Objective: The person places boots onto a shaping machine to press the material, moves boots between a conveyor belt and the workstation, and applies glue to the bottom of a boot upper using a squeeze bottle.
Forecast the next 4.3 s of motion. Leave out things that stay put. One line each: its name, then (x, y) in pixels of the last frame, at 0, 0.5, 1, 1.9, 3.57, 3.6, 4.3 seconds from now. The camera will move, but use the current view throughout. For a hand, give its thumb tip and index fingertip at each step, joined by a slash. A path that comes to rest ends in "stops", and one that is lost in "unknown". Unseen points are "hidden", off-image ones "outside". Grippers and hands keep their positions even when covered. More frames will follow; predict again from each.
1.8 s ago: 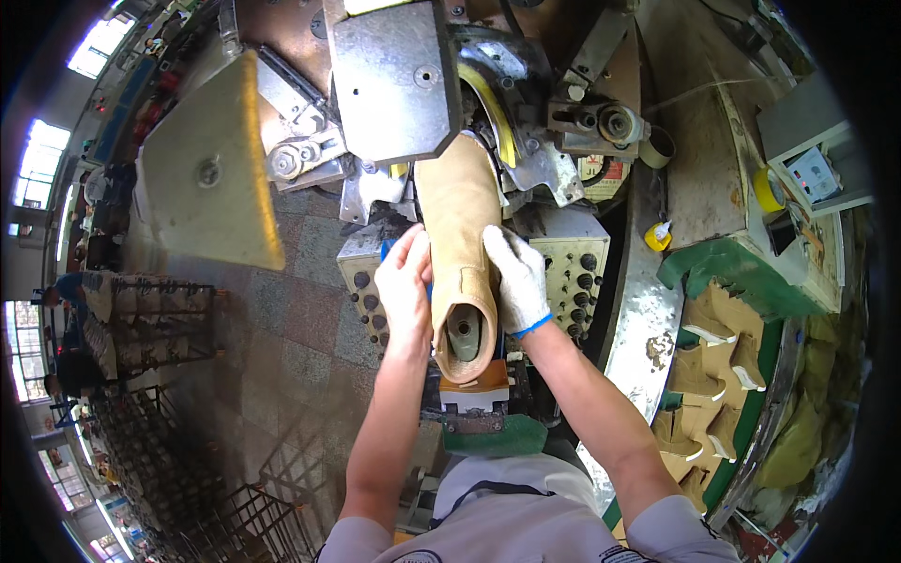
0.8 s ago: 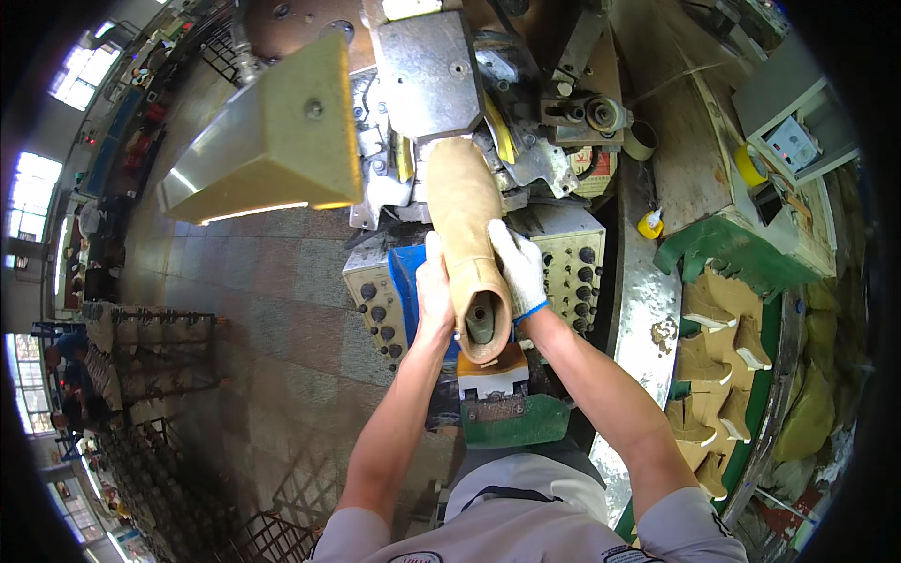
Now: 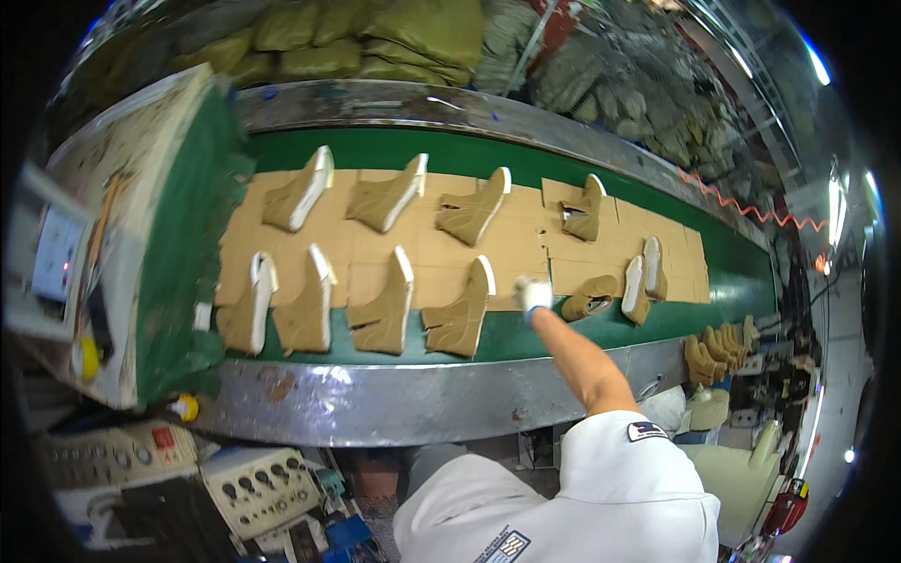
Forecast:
tan suede boot: outside outside outside outside (339, 548) (339, 546) outside
tan suede boot: (583, 208) (585, 208) (465, 252) outside outside stops
left hand: (259, 533)/(250, 535) (295, 454)/(284, 459) outside outside (350, 548)/(352, 559) (351, 545)/(353, 558) outside
right hand: (517, 280)/(518, 287) (586, 223)/(591, 231) (484, 266)/(462, 262) outside (239, 548)/(237, 541) (237, 547)/(236, 540) outside

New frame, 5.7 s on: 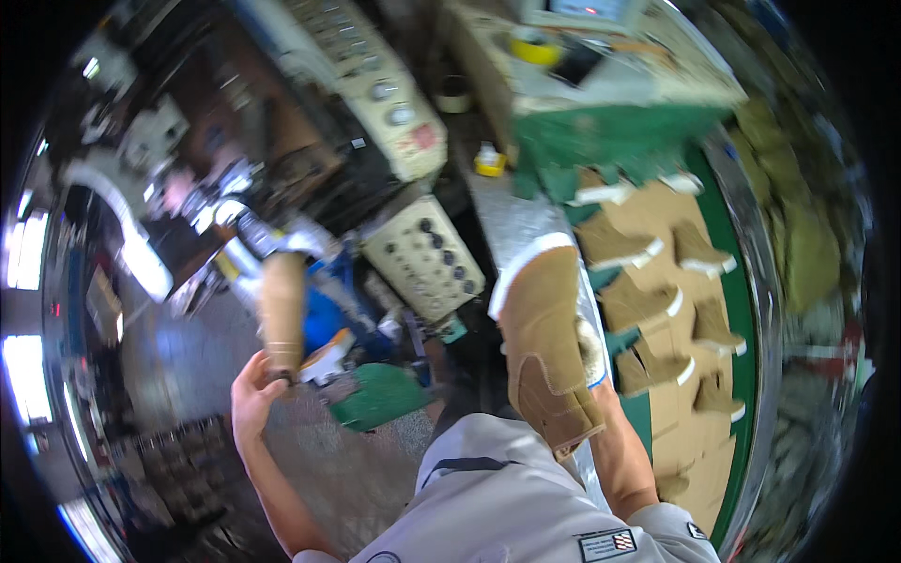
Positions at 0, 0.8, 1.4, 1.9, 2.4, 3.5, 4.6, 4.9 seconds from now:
tan suede boot: (283, 317) (303, 386) (349, 401) (374, 408) (314, 436) (677, 472) stops
tan suede boot: (546, 345) (271, 288) (282, 293) (280, 291) (280, 291) (272, 291) (309, 371) (309, 371)
tan suede boot: (652, 369) hidden hidden hidden hidden (636, 391) (300, 314) (279, 293)
left hand: (282, 382)/(273, 352) (257, 290)/(255, 282) (277, 293)/(305, 287) (379, 379)/(370, 371) (311, 469)/(305, 476) (252, 292)/(242, 285) (265, 297)/(263, 286) (254, 285)/(247, 276)
right hand: (574, 323)/(541, 306) (287, 251)/(290, 256) (296, 252)/(298, 264) (442, 268)/(435, 263) (424, 321)/(420, 305) (653, 383)/(651, 389) (308, 277)/(311, 264) (287, 252)/(292, 247)

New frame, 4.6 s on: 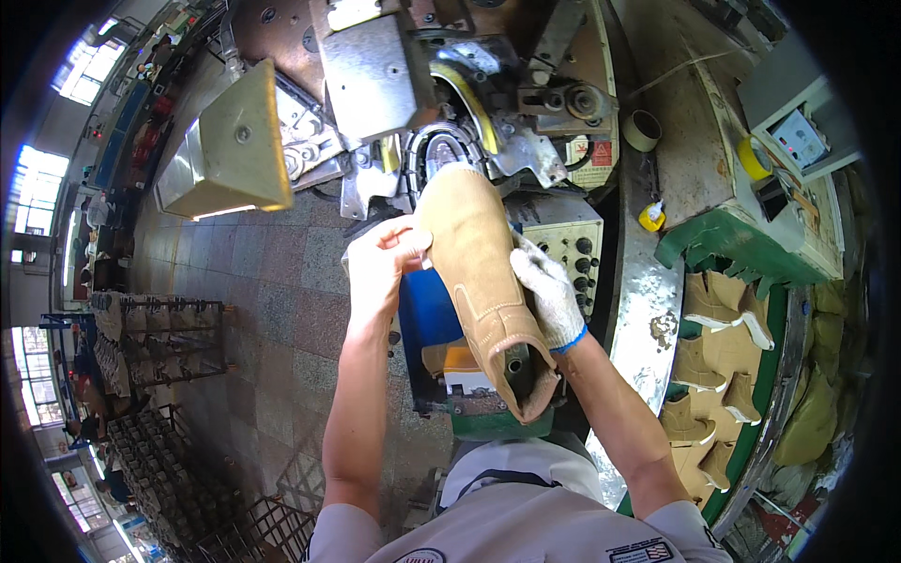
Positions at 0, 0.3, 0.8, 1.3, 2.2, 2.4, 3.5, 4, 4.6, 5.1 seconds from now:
tan suede boot: (442, 360) (442, 360) (439, 353) (437, 349) (388, 402) (383, 446) (643, 535) stops
tan suede boot: (481, 289) (457, 246) (454, 250) (455, 248) (455, 248) (455, 248) (385, 258) (437, 360) stops
tan suede boot: hidden hidden hidden hidden hidden hidden (683, 435) (526, 338) (451, 248) (457, 251)
left hand: (427, 238)/(420, 220) (412, 214)/(396, 195) (410, 222)/(459, 228) (461, 364)/(444, 331) (388, 405)/(378, 391) (353, 464)/(353, 428) (345, 326)/(346, 307) (478, 270)/(477, 279) (416, 223)/(417, 219) (427, 226)/(452, 231)
right hand: (515, 251)/(502, 231) (492, 203)/(480, 196) (487, 204)/(472, 207) (606, 304)/(590, 289) (645, 345)/(637, 320) (535, 458)/(507, 366) (695, 449)/(690, 430) (559, 309)/(542, 291) (478, 210)/(473, 207) (484, 204)/(474, 211)

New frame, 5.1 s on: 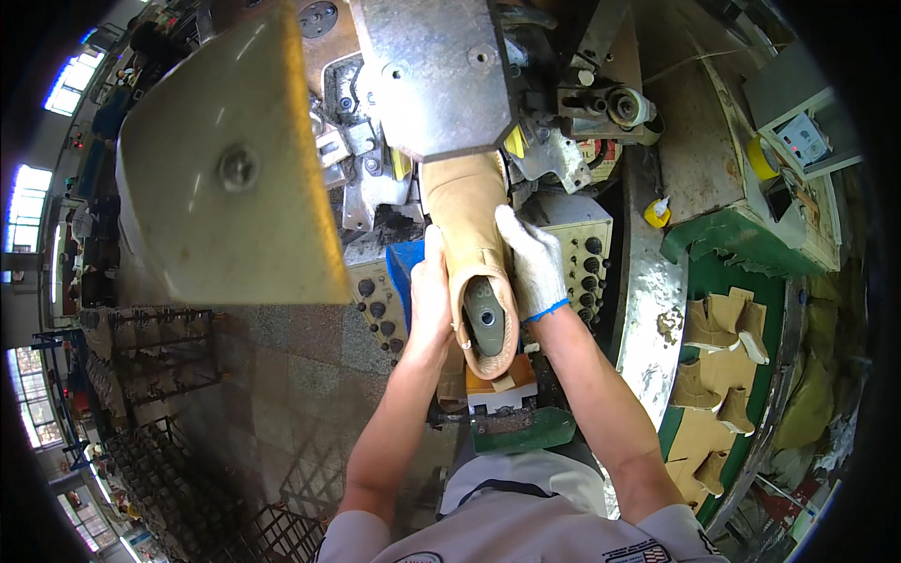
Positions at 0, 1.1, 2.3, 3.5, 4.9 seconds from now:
tan suede boot: (450, 383) hidden (444, 342) (682, 465) (653, 520)
tan suede boot: (472, 260) (479, 284) (472, 245) hidden (425, 274)
tan suede boot: (710, 472) (710, 472) (710, 472) (710, 472) (648, 381)
left hand: (441, 235)/(465, 238) (435, 248)/(476, 254) (453, 346)/(429, 336) (447, 337)/(412, 312) (417, 374)/(400, 338)
right hand: (502, 209)/(489, 215) (505, 232)/(490, 236) (550, 271)/(541, 260) (708, 440)/(692, 432) (686, 378)/(653, 330)

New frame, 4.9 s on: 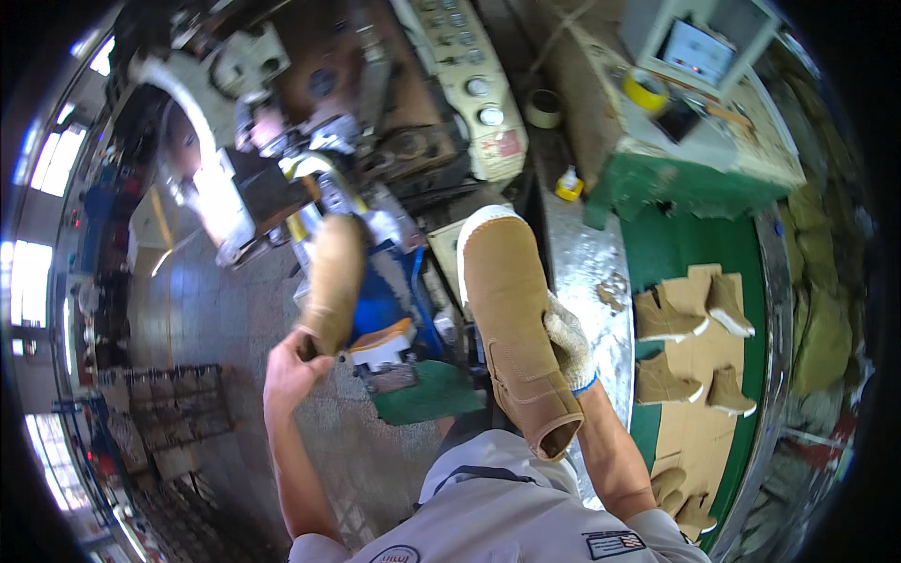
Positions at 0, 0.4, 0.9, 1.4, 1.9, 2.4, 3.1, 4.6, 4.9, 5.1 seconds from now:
tan suede boot: (331, 286) (370, 392) (370, 392) (370, 392) (419, 410) (327, 417) (676, 469) hidden hidden hidden
tan suede boot: (515, 331) (373, 288) (337, 258) (338, 264) (371, 392) stops
tan suede boot: (708, 517) (708, 517) (708, 517) (708, 517) (708, 517) (708, 517) (708, 517) (495, 327) (390, 315) (353, 302)
left hand: (329, 360)/(318, 336) (344, 257)/(346, 255) (321, 257)/(330, 254) (331, 259)/(364, 255) (426, 384)/(422, 381) (315, 415)/(318, 415) (509, 332)/(491, 316) (379, 297)/(382, 282) (344, 266)/(349, 261) (311, 250)/(319, 267)
right hand: (549, 319)/(520, 284) (402, 263)/(403, 247) (363, 233)/(360, 238) (372, 232)/(373, 236) (507, 284)/(507, 274) (521, 341)/(509, 320) (692, 445)/(680, 449) (534, 312)/(508, 293) (428, 286)/(419, 280) (403, 275)/(383, 286)

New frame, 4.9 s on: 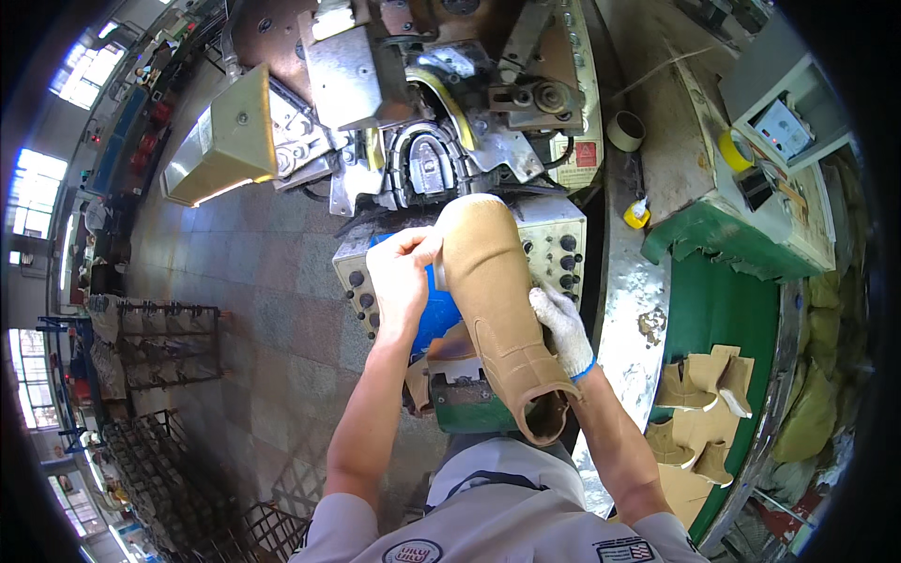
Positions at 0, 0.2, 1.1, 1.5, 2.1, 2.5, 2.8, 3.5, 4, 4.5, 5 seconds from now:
tan suede boot: (418, 386) (418, 386) (418, 386) (418, 386) (418, 386) (423, 376) (427, 369) (399, 403) (660, 441) (658, 517) (658, 517)
tan suede boot: (501, 317) (469, 292) (437, 238) (427, 234) (426, 232) (429, 233) (436, 241) (436, 241) (436, 241) (401, 231) (418, 269)
tan suede boot: (669, 445) (669, 445) (669, 445) (669, 445) (669, 445) (669, 445) (669, 445) (669, 445) (669, 445) (634, 463) (647, 440)
left hand: (432, 242)/(439, 238) (402, 216)/(407, 237) (400, 211)/(406, 206) (406, 229)/(441, 233) (407, 221)/(445, 232) (413, 235)/(446, 249) (447, 372)/(435, 349) (404, 390)/(376, 385) (453, 363)/(445, 337) (394, 250)/(377, 236) (386, 347)/(384, 321)
right hand: (530, 290)/(511, 278) (513, 273)/(478, 278) (481, 212)/(481, 200) (465, 211)/(462, 201) (468, 204)/(457, 209) (476, 217)/(465, 228) (606, 309)/(589, 293) (641, 338)/(624, 317) (675, 405)/(655, 391) (659, 467)/(653, 473) (688, 443)/(668, 410)

